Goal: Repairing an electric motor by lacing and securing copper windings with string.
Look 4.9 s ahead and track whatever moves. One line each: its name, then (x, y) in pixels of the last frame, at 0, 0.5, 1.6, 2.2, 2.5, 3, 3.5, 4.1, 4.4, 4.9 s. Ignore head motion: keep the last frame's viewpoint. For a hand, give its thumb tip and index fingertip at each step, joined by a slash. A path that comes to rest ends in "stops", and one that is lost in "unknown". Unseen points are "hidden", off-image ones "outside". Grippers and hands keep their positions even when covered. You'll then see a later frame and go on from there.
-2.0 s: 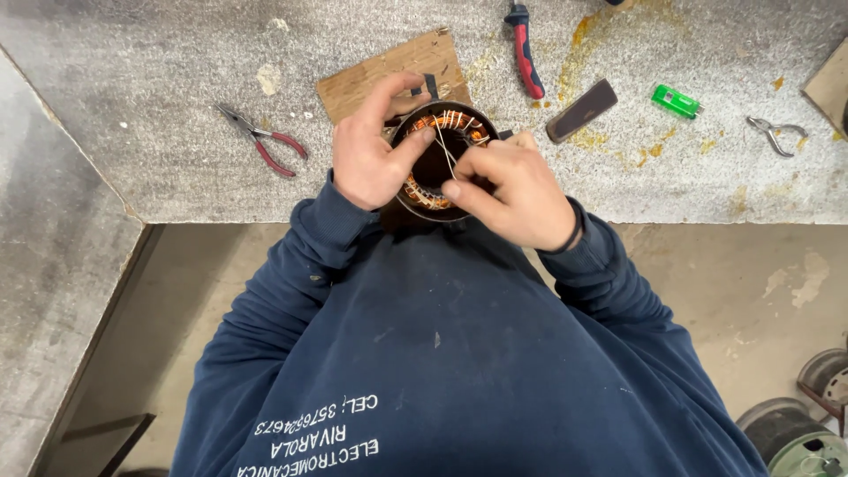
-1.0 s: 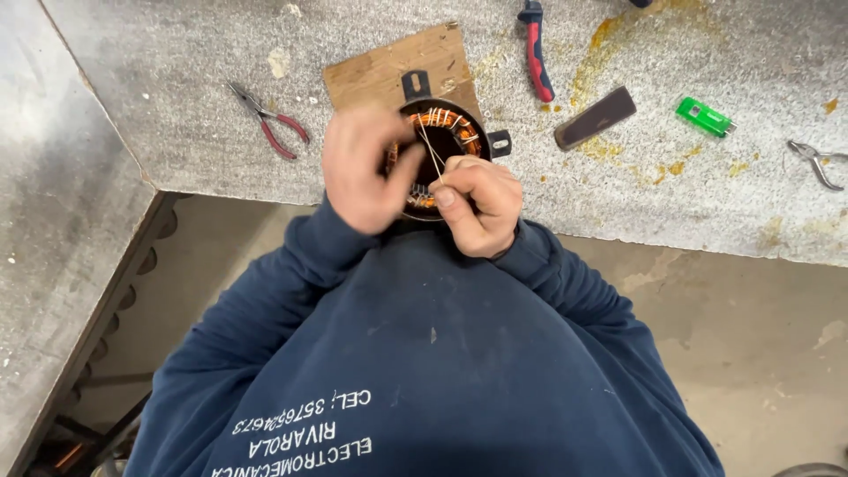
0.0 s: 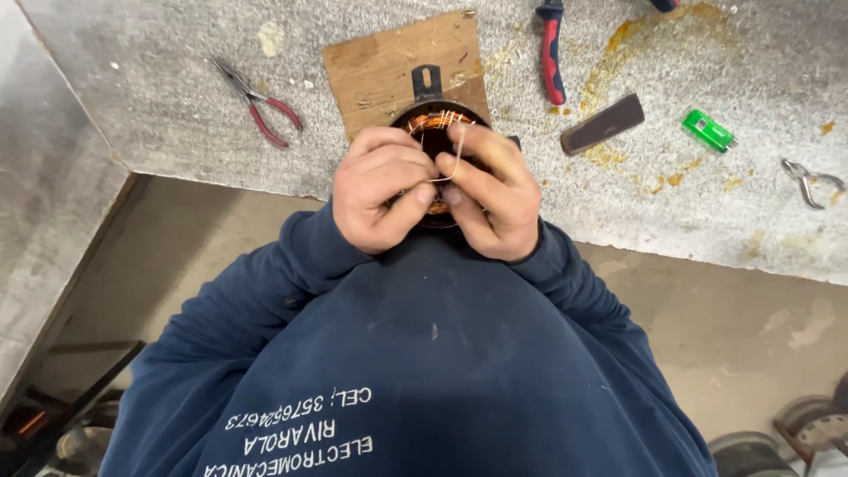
black motor stator with copper windings: (439, 159) (431, 152) (431, 131) (425, 124) (427, 131) (441, 160) (431, 159) (416, 135) (416, 131) (406, 131)
cream lacing string: (454, 167) (447, 171) (433, 148) (446, 153) (434, 145) (477, 153) (448, 166) (449, 159) (449, 153) (453, 171)
flat dark brown wedge tool: (602, 125) (602, 125) (602, 125) (602, 125) (602, 125) (602, 125) (602, 125) (589, 125) (596, 115) (420, 126)
left hand: (430, 189)/(431, 179) (446, 220)/(436, 218) (454, 205)/(419, 215) (462, 196)/(431, 199) (433, 188)/(441, 182) (452, 178)/(453, 166) (449, 186)/(419, 195) (447, 197)/(420, 198) (446, 198)/(421, 195) (442, 202)/(425, 197)
right hand: (450, 187)/(443, 161) (430, 196)/(423, 164) (425, 184)/(423, 161) (439, 198)/(447, 173) (442, 186)/(449, 168) (482, 197)/(465, 191) (622, 142)/(662, 106) (569, 154)/(610, 108) (576, 126)/(589, 105) (462, 109)/(409, 104)

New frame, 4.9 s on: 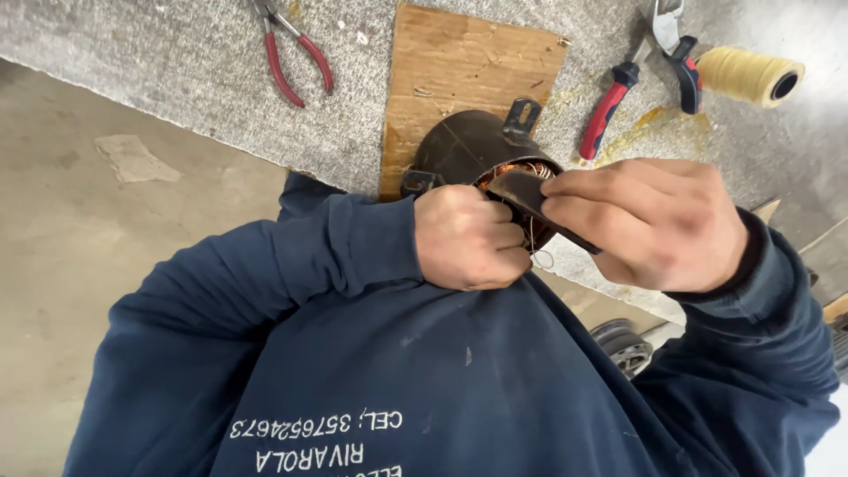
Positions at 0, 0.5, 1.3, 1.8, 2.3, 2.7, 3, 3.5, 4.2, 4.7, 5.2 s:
black motor stator with copper windings: (488, 176) (484, 175) (495, 193) (503, 193) (515, 197) (531, 219) (536, 236) (568, 235) (554, 221) (534, 250) (519, 234)
cream lacing string: (534, 245) (531, 249) (529, 243) (534, 247) (537, 257) (531, 251) (529, 233) (548, 242) (533, 242) (572, 181) (569, 143)
flat dark brown wedge tool: (541, 208) (523, 193) (549, 201) (550, 193) (542, 205) (563, 205) (594, 212) (580, 232) stops
left hand: (510, 269)/(495, 259) (506, 270)/(493, 262) (509, 278)/(496, 268) (513, 276)/(499, 268) (524, 277)/(502, 272) (525, 274)/(490, 275) (514, 262)/(478, 263) (549, 279)/(520, 275) (529, 294)/(503, 285) (527, 217)/(557, 208) (531, 198)/(542, 150)
right hand: (593, 212)/(553, 193) (502, 206)/(527, 184) (531, 200)/(572, 195) (553, 215)/(574, 196) (544, 209)/(555, 185) (603, 227)/(622, 214) (617, 211)/(631, 208) (518, 262)/(538, 236) (512, 276)/(521, 269) (562, 225)/(558, 220) (600, 168)/(568, 177)

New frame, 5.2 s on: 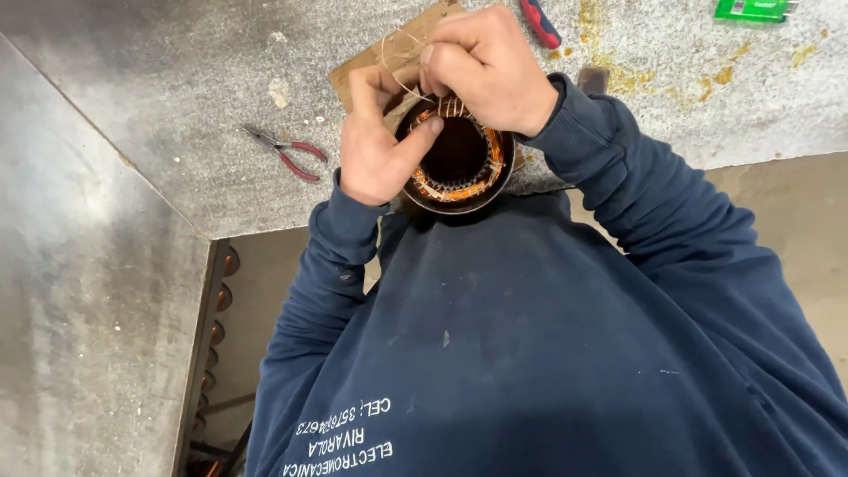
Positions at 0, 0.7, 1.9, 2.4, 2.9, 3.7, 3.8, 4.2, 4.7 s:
cream lacing string: (391, 64) (381, 62) (435, 99) (417, 72) (441, 129) (445, 150) stops
left hand: (437, 120)/(395, 84) (430, 119)/(394, 97) (434, 124)/(401, 70) (432, 121)/(399, 61) (430, 121)/(399, 65) (433, 121)/(425, 72) (433, 121)/(429, 75) (433, 110)/(440, 70) (432, 103)/(452, 71)
right hand: (433, 55)/(436, 82) (473, 83)/(472, 66) (455, 97)/(454, 84) (456, 111)/(438, 95) (453, 117)/(460, 115) (450, 209)/(414, 176) (445, 202)/(412, 181) (445, 198)/(411, 194) (438, 184)/(412, 169)

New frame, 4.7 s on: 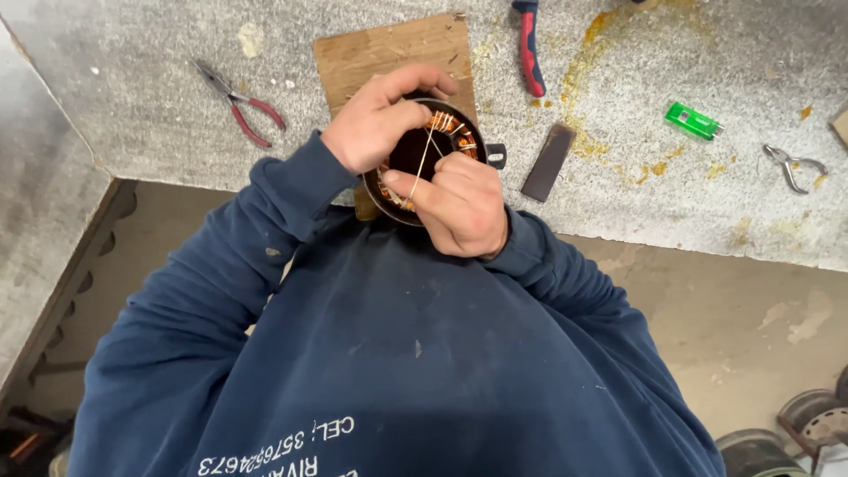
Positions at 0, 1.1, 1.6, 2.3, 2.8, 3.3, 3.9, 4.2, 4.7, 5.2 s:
cream lacing string: (423, 162) (446, 164) (449, 163) (480, 130) (446, 70) (463, 83) (471, 74) (455, 91) (452, 111) (450, 102)
left hand: (421, 111)/(449, 88) (433, 194)/(448, 161) (436, 202)/(435, 179) (424, 176)/(450, 147) (439, 133)/(441, 101) (434, 130)/(437, 94) (436, 131)/(442, 97) stops
right hand: (410, 193)/(391, 172) (433, 195)/(425, 173) (439, 197)/(434, 182) (478, 160)/(459, 135) (455, 28)/(421, 16) (484, 151)/(484, 132) (454, 133)/(460, 127) (491, 97)/(492, 85) (461, 132)/(457, 119) (449, 140)/(468, 127)

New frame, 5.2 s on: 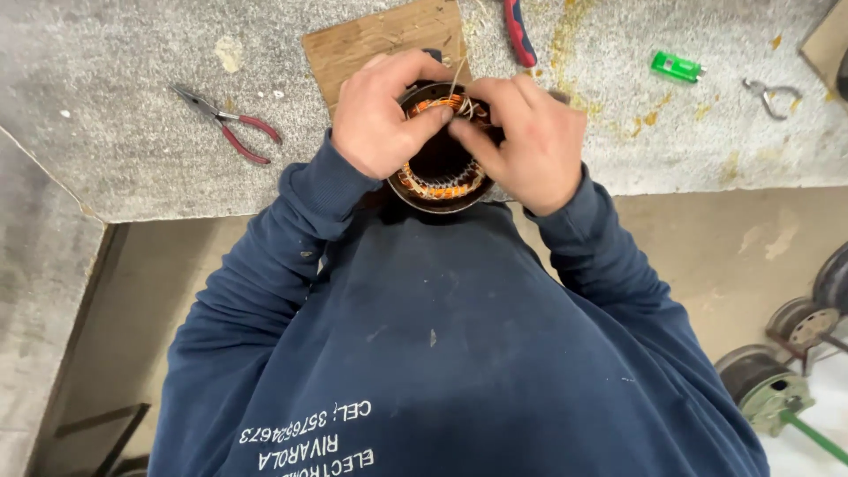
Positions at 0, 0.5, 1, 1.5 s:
cream lacing string: (456, 80) (456, 108) (478, 139) (466, 142)
right hand: (460, 120)/(478, 102) (474, 170)/(500, 153) (489, 184)/(482, 188) (457, 256)/(436, 157)

